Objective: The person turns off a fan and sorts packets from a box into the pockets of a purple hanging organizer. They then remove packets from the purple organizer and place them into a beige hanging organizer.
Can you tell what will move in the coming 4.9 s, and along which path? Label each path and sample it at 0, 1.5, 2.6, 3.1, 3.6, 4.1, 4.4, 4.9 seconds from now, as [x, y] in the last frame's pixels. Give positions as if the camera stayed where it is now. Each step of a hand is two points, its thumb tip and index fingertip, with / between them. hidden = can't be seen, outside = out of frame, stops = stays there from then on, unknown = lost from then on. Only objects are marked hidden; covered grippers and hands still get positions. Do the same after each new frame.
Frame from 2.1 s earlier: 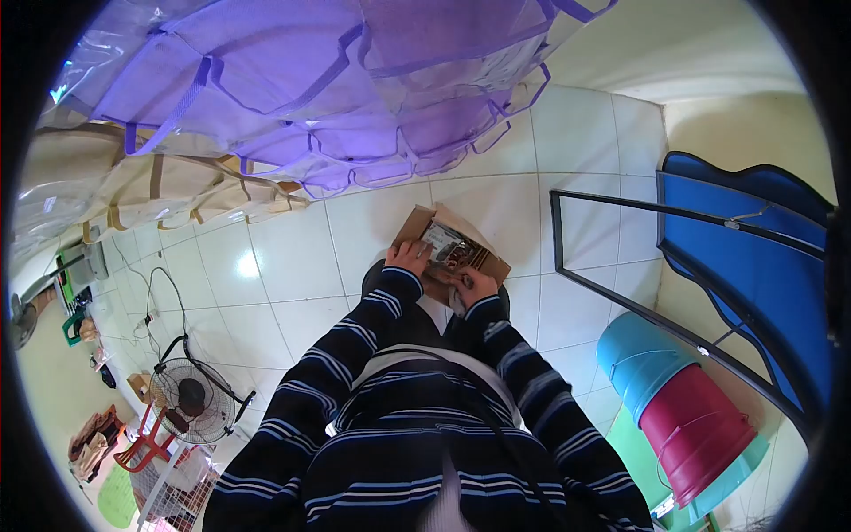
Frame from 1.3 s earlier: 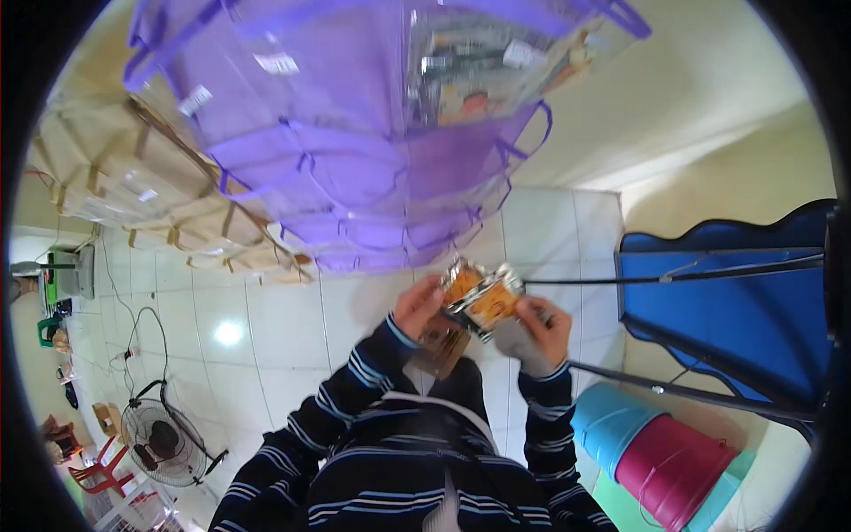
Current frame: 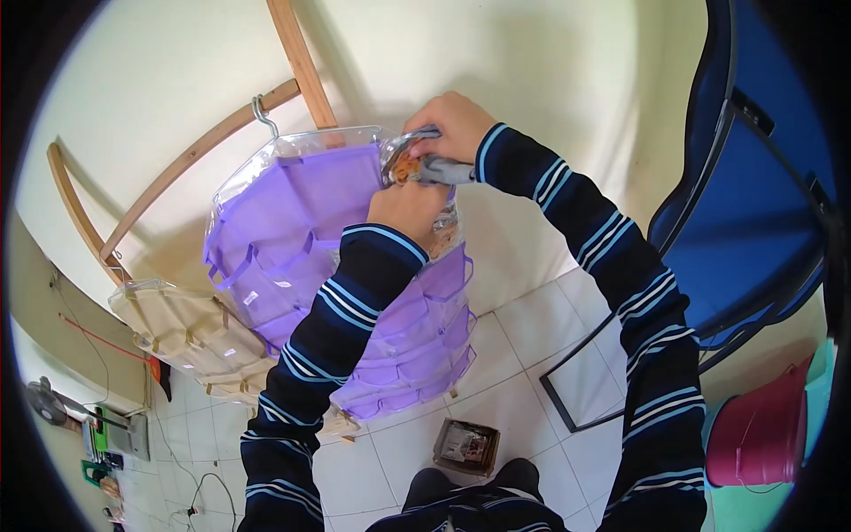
gray cloth: [447, 170] hidden [469, 466] [486, 430] [438, 306] [422, 343] [463, 449] [466, 461]
orange and silver packets: [404, 162] hidden hidden hidden [425, 216] stops
white vanilla milk packet: hidden hidden [456, 442] [475, 410] [408, 300] [423, 334] stops
dark red and silver packet: hidden hidden hidden hidden [451, 429] [451, 429] [453, 421] [456, 408]
left hand: [429, 212]/[435, 198] [436, 442]/[432, 419] [438, 473]/[431, 451] [383, 412]/[377, 389] [386, 341]/[388, 331] [388, 341]/[383, 324] [413, 423]/[416, 408] [404, 427]/[403, 412]
right hand: [418, 148]/[410, 135] [421, 168]/[410, 153] [465, 454]/[466, 448] [479, 405]/[485, 398] [409, 287]/[399, 274] [395, 309]/[385, 299] [464, 435]/[462, 427] [478, 443]/[479, 435]

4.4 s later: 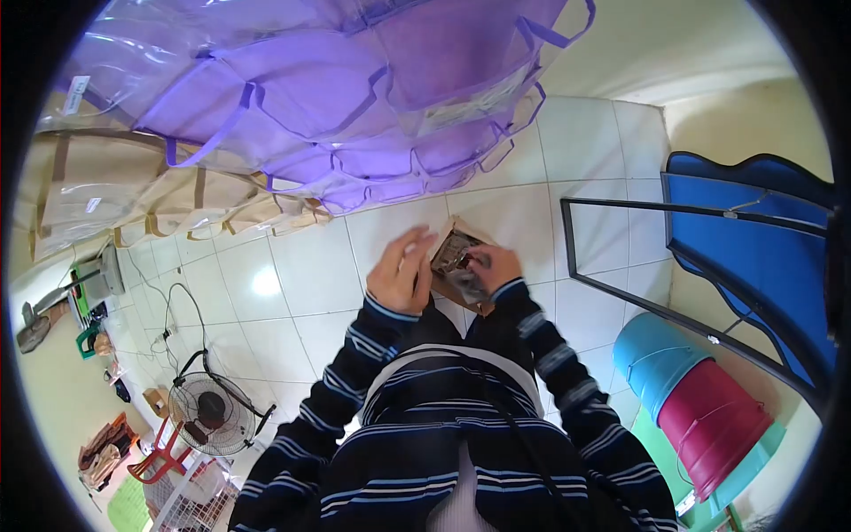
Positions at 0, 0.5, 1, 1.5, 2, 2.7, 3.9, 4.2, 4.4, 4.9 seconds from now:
gray cloth: [468, 282] [460, 284] [513, 290] [343, 135] [354, 160] [510, 116] [629, 358] [621, 356] [600, 351] [565, 364]
white vanilla milk packet: [468, 109] [468, 109] hidden hidden hidden hidden [438, 96] [405, 14] [179, 109] hidden
dark red and silver packet: [483, 272] [493, 253] [503, 233] [302, 84] [359, 128] stops
left hand: [420, 258]/[430, 237] [403, 260]/[407, 236] [307, 175]/[290, 150] [266, 155]/[254, 147] [271, 152]/[255, 144] [286, 171]/[267, 140] [477, 114]/[469, 92] [434, 37]/outside [69, 238]/[48, 194] unknown
right hand: [474, 263]/[473, 250] [480, 265]/[482, 253] [534, 246]/[539, 232] [303, 66]/[291, 36] [306, 110]/[289, 92] [494, 81]/[474, 61] [646, 339]/[642, 347] [639, 335]/[640, 349] [620, 320]/[627, 337] [589, 325]/[599, 344]

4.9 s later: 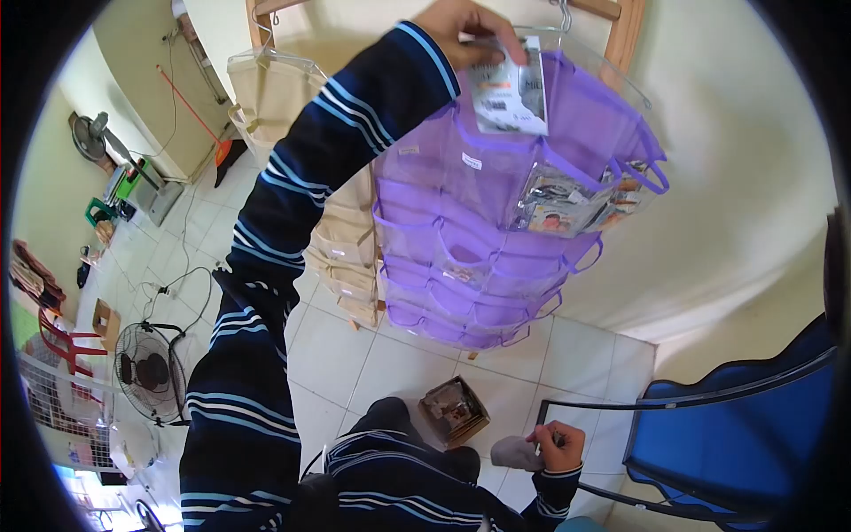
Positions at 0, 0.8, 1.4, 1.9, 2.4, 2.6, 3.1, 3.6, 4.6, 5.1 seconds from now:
gray cloth: [515, 454] [514, 459] hidden hidden [471, 418] [405, 400] [349, 411] [358, 337] [352, 405] [354, 404]
white vanilla milk packet: [508, 88] [492, 140] [488, 177] stops
beige organic coffee packet: hidden hidden hidden hidden hidden [402, 365] [420, 376] [452, 357] [543, 77] [538, 137]
small open cardboard box: [453, 411] [453, 411] [457, 408] [442, 392] [425, 387] stops
left hand: [492, 56]/[516, 56] [477, 93]/[496, 111] [442, 375]/[442, 346] [412, 394]/[407, 391] [388, 360]/[389, 340] [394, 404]/[405, 381] [357, 393]/[352, 397] [369, 324]/[368, 313] [374, 383]/[375, 378] [375, 382]/[374, 377]
right hand: [538, 429]/[542, 445] [537, 432]/[536, 445] [465, 434]/[475, 442] [459, 399]/[468, 403] [501, 405]/[493, 409] [407, 395]/[404, 394] [425, 385]/[434, 372] [481, 367]/[482, 364] [534, 75]/[551, 68] [541, 119]/[537, 120]

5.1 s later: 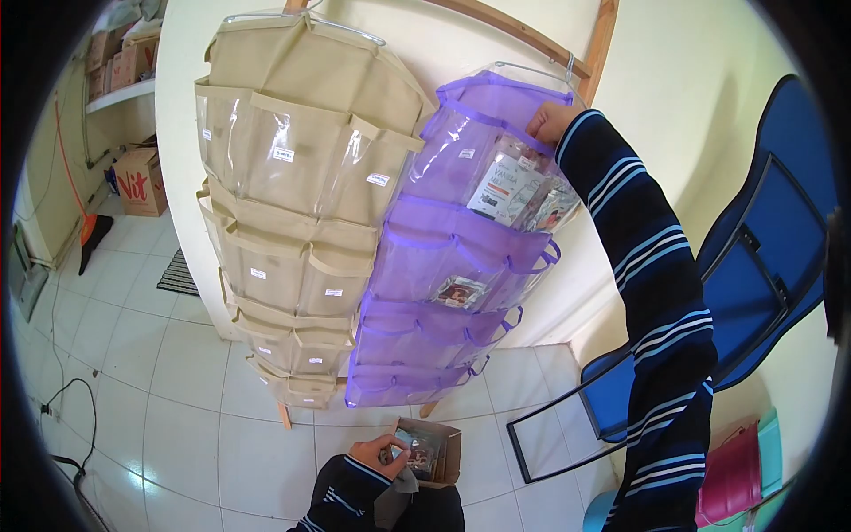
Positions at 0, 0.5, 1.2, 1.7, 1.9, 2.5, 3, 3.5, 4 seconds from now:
gray cloth: [396, 492] [403, 491] [408, 498] [412, 502] [418, 505] [426, 522] [424, 519] [425, 516] [425, 511]
dark red foil packets: [422, 456] [422, 456] [414, 448] [421, 450] [438, 460] [451, 480] [446, 476] [445, 473] [445, 468]
left hand: [409, 454]/[402, 450] [414, 464]/[409, 457] [415, 498]/[417, 476] [416, 488]/[412, 465] [427, 475]/[414, 449] [433, 491]/[421, 484] [431, 487]/[417, 474] [426, 483]/[415, 474] [424, 482]/[414, 474]
right hand: [542, 142]/[532, 144] [540, 131]/[537, 125] [424, 454]/[424, 440] [432, 448]/[434, 440] [445, 453]/[450, 445] [461, 475]/[464, 468] [458, 472]/[459, 464] [465, 464]/[462, 460] [465, 462]/[462, 458]

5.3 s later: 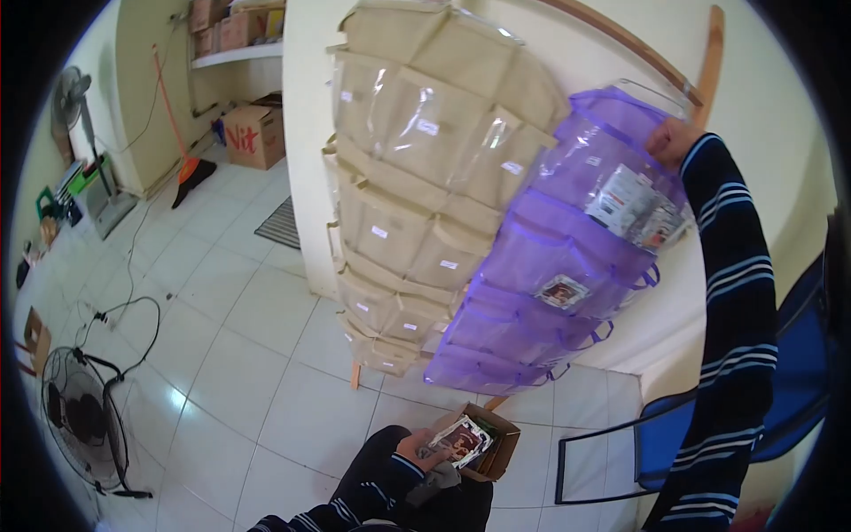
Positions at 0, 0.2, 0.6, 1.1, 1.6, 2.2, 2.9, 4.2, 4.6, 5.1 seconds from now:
gray cloth: [433, 481] [422, 481] [405, 484] [464, 445] [523, 492] [507, 480] [503, 488] [499, 459] stops
white vanilla milk packet: [620, 199] [620, 199] [623, 188] [711, 260] [547, 436] [554, 431] [555, 438] [650, 261] [610, 303] [610, 303]
beige organic coffee packet: hidden hidden hidden hidden [581, 408] [520, 415] [520, 429] [632, 257] hidden hidden
dark red foil packets: [460, 442] [436, 446] [413, 459] [470, 391] [473, 396] [478, 404] [481, 418] stops
left hand: [447, 454]/[437, 442] [429, 455]/[420, 446] [404, 466]/[397, 459] [458, 414]/[465, 407] [511, 453]/[520, 440] [493, 447]/[492, 439] [495, 454]/[495, 447] [490, 437]/[490, 428] stops
right hand: [654, 162]/[658, 161] [652, 166]/[659, 164] [647, 166]/[654, 160] [735, 262]/[730, 238] [582, 445]/[594, 409] [571, 456]/[596, 422] [577, 456]/[593, 433] [654, 267]/[658, 240] [633, 272]/[633, 265] [628, 283]/[625, 275]

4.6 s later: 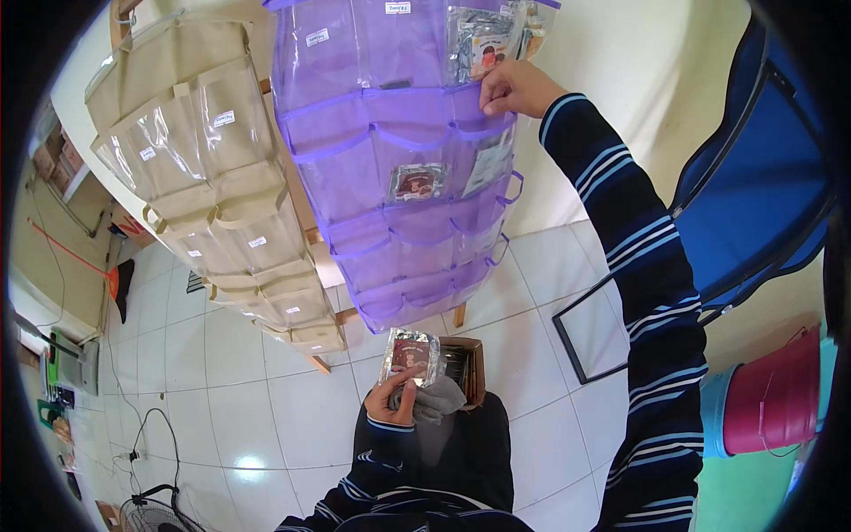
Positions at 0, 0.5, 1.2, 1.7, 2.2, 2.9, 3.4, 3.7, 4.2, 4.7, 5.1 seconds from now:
gray cloth: [437, 399] [438, 400] [434, 423] [420, 425] [422, 415] [424, 435] [426, 446] [420, 430] [427, 431] [406, 435] [404, 436]
dark red foil packets: [411, 358] [413, 355] [454, 221] [422, 112] [420, 173] stops
light blue packets: [428, 370] [428, 370] [428, 370] [428, 370] [428, 370] [425, 370] [427, 375] [441, 373] [445, 247] [333, 120] [346, 93]
stack of dark red foil packets: hidden hidden hidden hidden hidden hidden hidden hidden [420, 376] [392, 382] [389, 381]
left hand: [411, 381]/[411, 372] [412, 379]/[413, 369] [411, 400]/[408, 385] [399, 401]/[396, 386] [398, 395]/[395, 382] [432, 432]/[433, 406] [429, 437]/[428, 413] [422, 406]/[402, 373] [416, 398]/[419, 390] [387, 403]/[390, 395] [389, 404]/[391, 394]
right hand: [491, 115]/[487, 106] [493, 131]/[485, 123] [483, 236]/[486, 219] [430, 102]/[427, 84] [417, 127]/[411, 123] [438, 374]/[439, 357] [429, 373]/[441, 352] [450, 368]/[457, 358] [464, 238]/[474, 228] [327, 108]/[330, 89] [355, 88]/[357, 69]

